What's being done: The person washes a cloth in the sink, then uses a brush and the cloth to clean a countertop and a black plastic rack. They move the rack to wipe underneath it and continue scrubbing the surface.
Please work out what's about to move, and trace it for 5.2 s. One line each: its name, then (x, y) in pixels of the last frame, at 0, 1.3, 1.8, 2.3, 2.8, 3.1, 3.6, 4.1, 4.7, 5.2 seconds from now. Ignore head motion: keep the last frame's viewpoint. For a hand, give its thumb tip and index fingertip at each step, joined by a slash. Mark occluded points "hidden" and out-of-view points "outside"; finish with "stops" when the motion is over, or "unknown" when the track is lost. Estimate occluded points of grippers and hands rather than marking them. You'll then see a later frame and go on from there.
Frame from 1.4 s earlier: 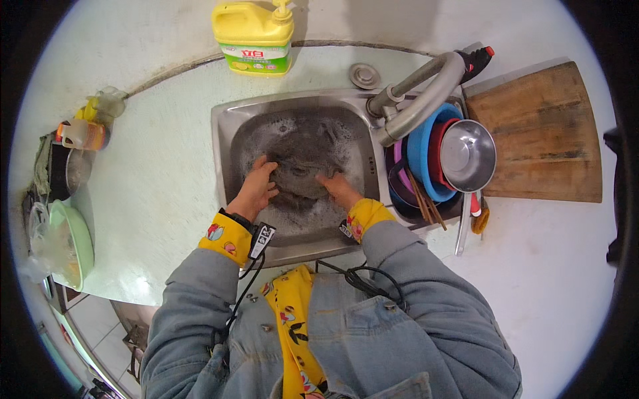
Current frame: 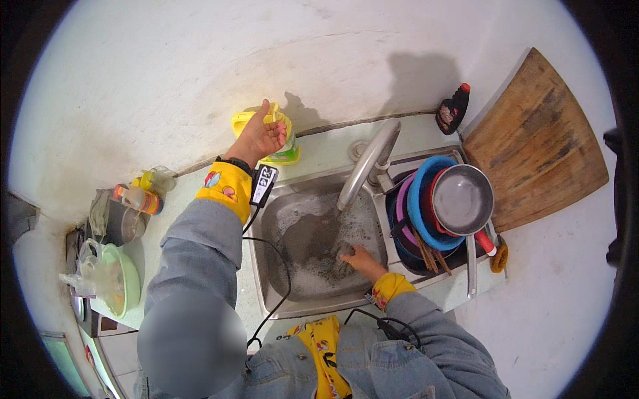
dark gray cloth: (342, 262) (329, 231) (324, 243) (323, 252) (335, 244) (328, 239) (319, 243) (348, 239) (332, 260) (336, 258)
left hand: (266, 102)/(280, 122) (294, 193)/(305, 194) (307, 235)/(325, 235) (322, 258)/(315, 244) (342, 249)/(337, 242) (325, 235)/(324, 235) (296, 235)/(310, 231) (350, 250)/(351, 246) (321, 252)/(323, 240) (350, 258)/(348, 248)
right hand: (340, 254)/(352, 245) (339, 223)/(333, 222) (328, 229)/(318, 229) (324, 264)/(327, 244) (327, 243)/(336, 232) (326, 244)/(333, 235) (335, 231)/(330, 232) (334, 242)/(340, 239) (350, 249)/(336, 255) (325, 264)/(327, 254)

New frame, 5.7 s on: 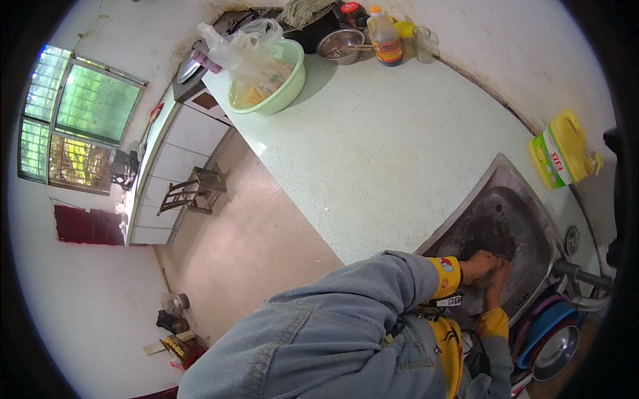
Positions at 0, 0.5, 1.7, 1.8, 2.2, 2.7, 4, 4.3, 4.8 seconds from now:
dark gray cloth: (494, 269) (488, 261) (491, 245) (485, 259) (489, 254) (494, 246) (501, 259) (497, 266) (492, 267)
left hand: (496, 264)/(493, 263) (493, 245)/(498, 243) (494, 246)/(496, 252) (486, 267)/(489, 258) (490, 238)/(492, 250) (493, 240)/(490, 241) (490, 250)/(500, 233) (502, 243)/(500, 261) (495, 257)/(490, 252)
right hand: (487, 257)/(488, 258) (506, 261)/(497, 254) (483, 250)/(485, 250) (496, 250)/(494, 250) (489, 256)/(490, 252) (494, 250)/(491, 249) (518, 262)/(505, 252) (529, 262)/(515, 250) (505, 266)/(513, 266)

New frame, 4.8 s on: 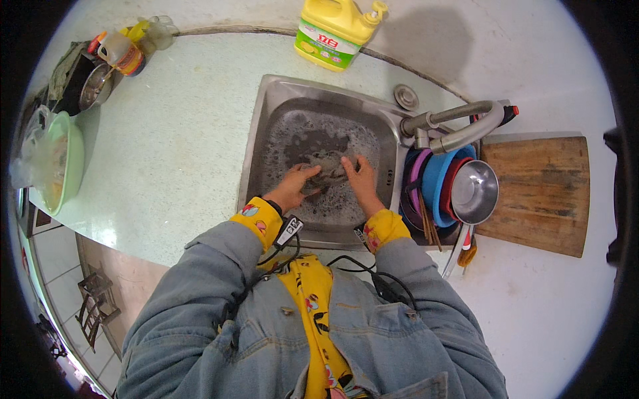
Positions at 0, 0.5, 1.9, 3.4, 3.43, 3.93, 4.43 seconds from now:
dark gray cloth: (329, 173) (315, 173) (319, 171) (335, 185) (338, 188) (338, 195) (335, 199)
left hand: (320, 163)/(317, 162) (321, 181)/(318, 162) (317, 158)/(315, 165) (332, 205)/(332, 168) (332, 207)/(334, 174) (333, 185)/(345, 185) (352, 223)/(352, 213)
right hand: (343, 162)/(355, 155) (311, 184)/(315, 176) (318, 176)/(319, 174) (337, 180)/(338, 176) (341, 175)/(342, 172) (347, 207)/(350, 190) (353, 207)/(332, 193)

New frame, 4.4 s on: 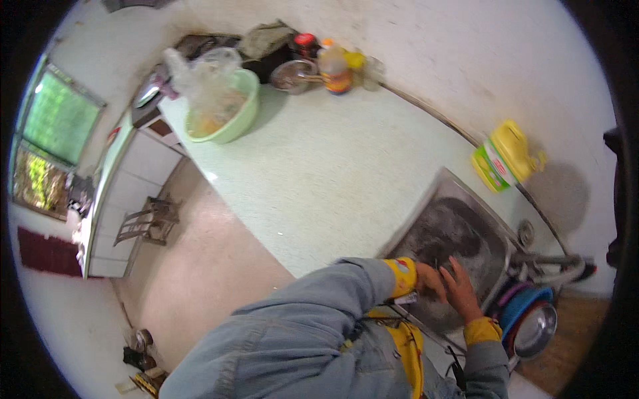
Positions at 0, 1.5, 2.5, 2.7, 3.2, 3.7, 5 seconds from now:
dark gray cloth: (440, 274) (360, 308) (132, 246) (105, 221) (91, 179) (86, 159) (120, 121)
left hand: (443, 299)/(444, 293) (369, 308)/(381, 275) (149, 252)/(147, 249) (141, 232)/(132, 220) (114, 194)/(116, 194) (104, 161)/(109, 159) (99, 179)/(98, 180)
right hand: (449, 288)/(443, 267) (395, 284)/(393, 270) (155, 227)/(159, 221) (131, 219)/(133, 217) (115, 170)/(114, 168) (102, 155)/(104, 148) (127, 115)/(129, 108)

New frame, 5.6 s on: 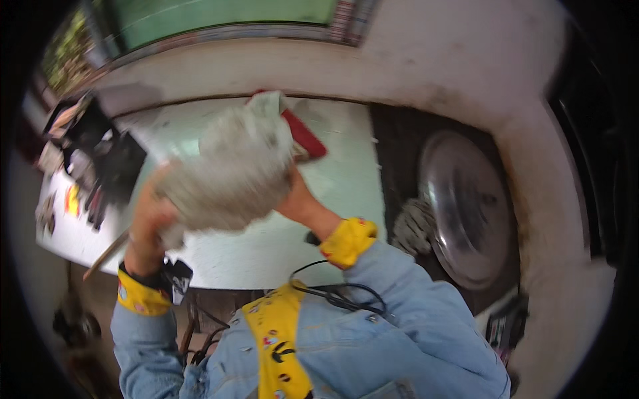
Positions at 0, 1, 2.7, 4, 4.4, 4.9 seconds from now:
off-white rag: (232, 170) (424, 237) hidden hidden hidden hidden
red broom with wooden handle: (290, 135) (192, 186) (196, 301) outside outside outside
left hand: (170, 214)/(190, 178) (154, 219)/(153, 214) outside unknown
right hand: (251, 199)/(260, 150) (400, 236)/(401, 215) (274, 233)/(272, 225) outside outside outside

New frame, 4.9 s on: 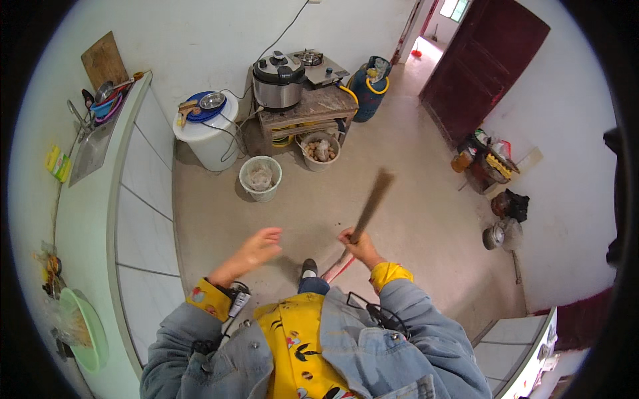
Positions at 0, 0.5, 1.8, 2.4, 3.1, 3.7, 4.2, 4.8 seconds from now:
red broom with wooden handle: (356, 234) (363, 165) (329, 160) (329, 160) hidden hidden hidden hidden
wooden paintbrush: (187, 108) (187, 108) (181, 109) (353, 182) outside hidden hidden hidden
left hand: (274, 249)/(276, 234) (178, 185)/(181, 188) (177, 130)/(178, 134) (304, 180)/(294, 187) (439, 367)/(430, 366) outside outside outside
right hand: (337, 241)/(339, 239) (342, 143)/(345, 145) (312, 141)/(321, 141) (309, 206)/(325, 188) outside unknown

